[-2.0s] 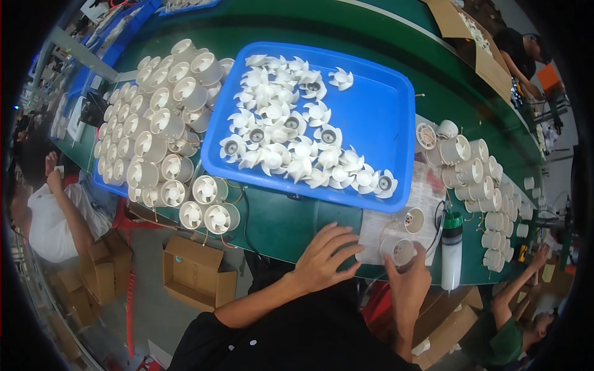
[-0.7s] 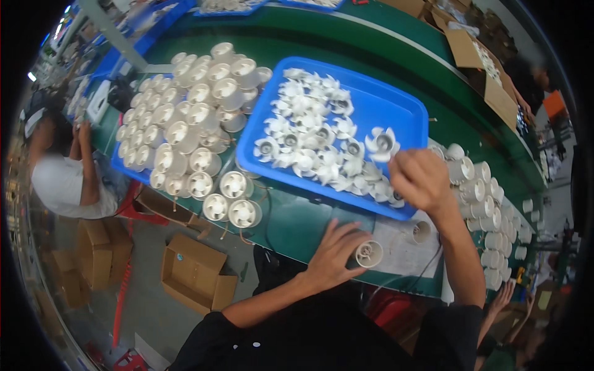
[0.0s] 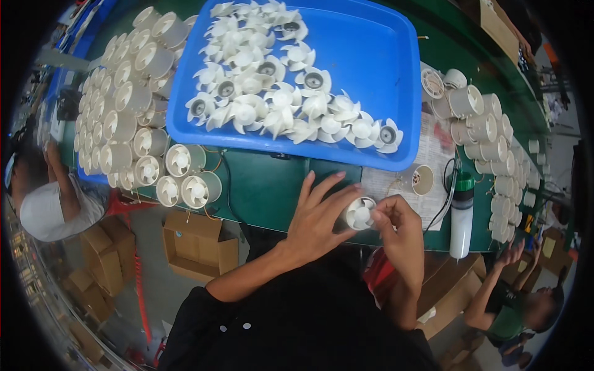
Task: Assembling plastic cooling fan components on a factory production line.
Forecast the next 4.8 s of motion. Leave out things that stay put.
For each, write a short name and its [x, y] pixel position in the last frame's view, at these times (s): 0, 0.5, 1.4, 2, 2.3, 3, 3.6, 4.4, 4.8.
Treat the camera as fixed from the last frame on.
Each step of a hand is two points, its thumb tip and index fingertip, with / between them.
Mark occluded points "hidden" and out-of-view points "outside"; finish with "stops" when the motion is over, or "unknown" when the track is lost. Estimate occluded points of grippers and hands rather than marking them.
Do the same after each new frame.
white cylindrical fan housing: [358, 213] [356, 212] [363, 213] [69, 160] hidden hidden hidden hidden hidden
white plastic fan impeller: [361, 213] [360, 212] [365, 212] [68, 155] hidden hidden hidden hidden hidden
left hand: [350, 228]/[358, 191] [350, 227]/[357, 187] [360, 232]/[369, 209] [73, 163]/[61, 172] [72, 163]/[68, 166] [117, 189]/[120, 176] [324, 226]/[331, 226] [302, 211]/[311, 207] [237, 237]/[250, 244]
right hand: [372, 211]/[375, 211] [367, 219]/[369, 208] [393, 199]/[392, 217] [379, 191]/[384, 204] [364, 195]/[365, 202] [356, 195]/[357, 204] [353, 193]/[360, 195] [353, 193]/[365, 200] [349, 197]/[360, 202]

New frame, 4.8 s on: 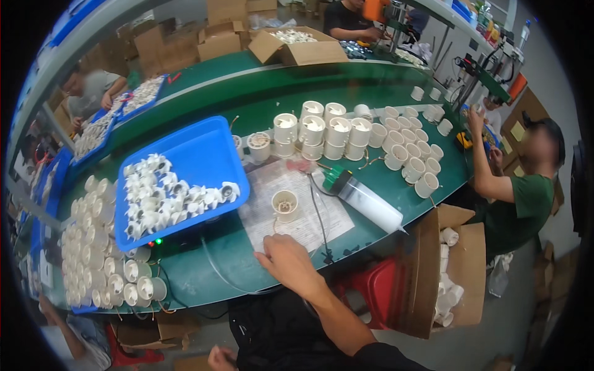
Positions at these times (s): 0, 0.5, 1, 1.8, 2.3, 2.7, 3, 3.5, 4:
white cylindrical fan housing: [285, 205] [285, 205] [285, 205] [267, 254] [272, 250] [277, 247] [258, 252] [257, 254] [257, 259]
white plastic fan impeller: [169, 181] [169, 181] [169, 181] [169, 181] [169, 181] [169, 181] [169, 181] [164, 167] [246, 239]
left hand: [214, 337]/[231, 342] [236, 333]/[241, 340] [236, 364]/outside [268, 269]/[246, 244] [273, 268]/[251, 240] [277, 266]/[254, 237] [269, 262]/[231, 230] [266, 266]/[239, 241] [265, 270]/[241, 244]
right hand: [258, 254]/[272, 253] [259, 257]/[273, 254] [286, 241]/[293, 232] [213, 257]/[208, 227] [109, 284]/[89, 279] [156, 229]/[148, 224] [181, 158]/[191, 156] [185, 173]/[187, 169] [266, 247]/[269, 242]

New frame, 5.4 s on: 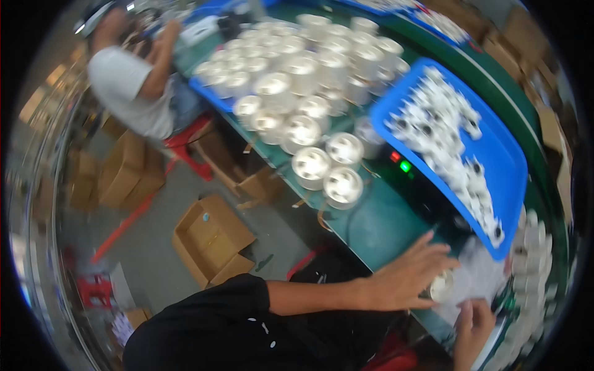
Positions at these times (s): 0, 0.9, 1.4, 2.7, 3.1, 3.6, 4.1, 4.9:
white cylindrical fan housing: [438, 285] [424, 284] [427, 283] [198, 77] hidden hidden hidden hidden
left hand: [432, 303]/[454, 260] [416, 301]/[441, 261] [418, 299]/[442, 269] [199, 67]/[188, 67] [210, 79]/[220, 73] [417, 276]/[412, 278] [412, 266]/[406, 270] [410, 267]/[408, 271]
right hand: [463, 301]/[461, 304] [428, 306]/[433, 296] [441, 294]/[444, 304] [445, 277]/[448, 279] [442, 283]/[449, 283] [502, 347]/[503, 345] [506, 345]/[515, 346] [496, 348]/[505, 340]

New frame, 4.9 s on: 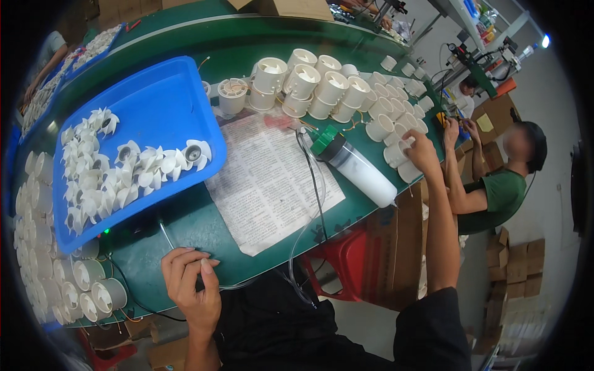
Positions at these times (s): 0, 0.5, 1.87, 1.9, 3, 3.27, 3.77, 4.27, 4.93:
white dispenser syringe with green cap: [356, 168] [356, 168] [356, 168] [356, 168] [356, 168] [352, 151] [357, 143] [307, 184] [305, 184]
white cylindrical fan housing: hidden hidden [253, 234] [253, 233] [241, 243] [243, 242] [250, 238] stops
white cylindrical fan housing: hidden hidden [281, 208] [282, 211] [271, 222] stops
left hand: [207, 262]/[211, 264] [205, 260]/[211, 264] [258, 256]/[215, 207] [258, 256]/[215, 208] [256, 256]/[213, 211] [259, 256]/[214, 217] [260, 254]/[226, 227] [266, 254]/[230, 231] [265, 254]/[231, 229]
right hand: [408, 153]/[406, 139] [419, 159]/[419, 144] [272, 209]/[263, 179] [268, 212]/[261, 183] [328, 168]/[343, 136] [339, 155]/[352, 124] [442, 112]/[370, 53] [392, 153]/[310, 76] [375, 149]/[311, 73]

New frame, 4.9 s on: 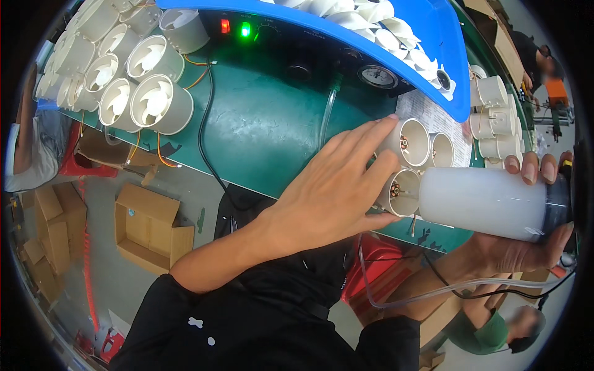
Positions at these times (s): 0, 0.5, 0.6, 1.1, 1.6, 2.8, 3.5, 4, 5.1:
white dispenser syringe with green cap: [495, 203] [494, 203] [497, 203] [501, 170] [498, 167] [516, 191] [511, 177] [510, 177] [501, 225]
left hand: [385, 213]/[393, 167] [387, 213]/[394, 167] [387, 214]/[394, 167] [386, 217]/[418, 173] unknown
right hand: [561, 240]/[557, 156] [559, 249]/[561, 160] [561, 247]/[562, 166] [569, 208]/[550, 146] [565, 206]/[555, 144] [568, 227]/[559, 179] [564, 199]/[547, 153] [563, 200]/[548, 150] [546, 273]/[553, 208]

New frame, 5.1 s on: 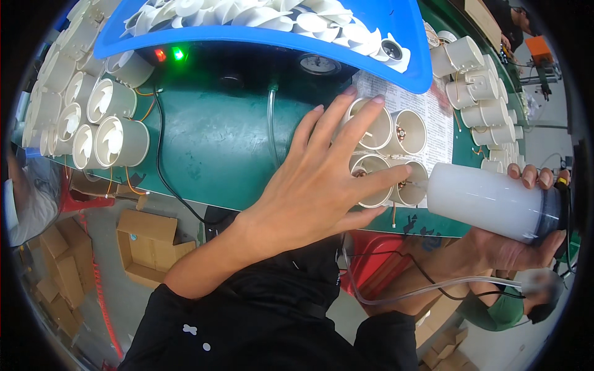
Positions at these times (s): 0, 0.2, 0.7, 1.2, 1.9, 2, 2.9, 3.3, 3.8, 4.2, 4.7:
white dispenser syringe with green cap: [495, 202] [496, 203] [496, 201] [515, 243] [457, 167] [458, 170] [465, 193] [465, 193] [465, 193] [465, 193] hidden
white cylindrical fan housing: [371, 180] [371, 180] [369, 180] [366, 180] [329, 172] [308, 159] [317, 148] [312, 151] [321, 167] [331, 168] [345, 169]
white plastic fan impeller: hidden hidden hidden hidden hidden hidden outside [381, 33] [325, 170] [334, 173] [349, 171]
right hand: [554, 252]/[554, 174] [554, 254]/[556, 177] [555, 253]/[556, 173] [547, 293]/[562, 236] [440, 161]/[468, 134] [447, 160]/[471, 135] outside [400, 72]/[406, 68] [346, 163]/[347, 157] [358, 186]/[363, 188] [363, 211]/[365, 194]

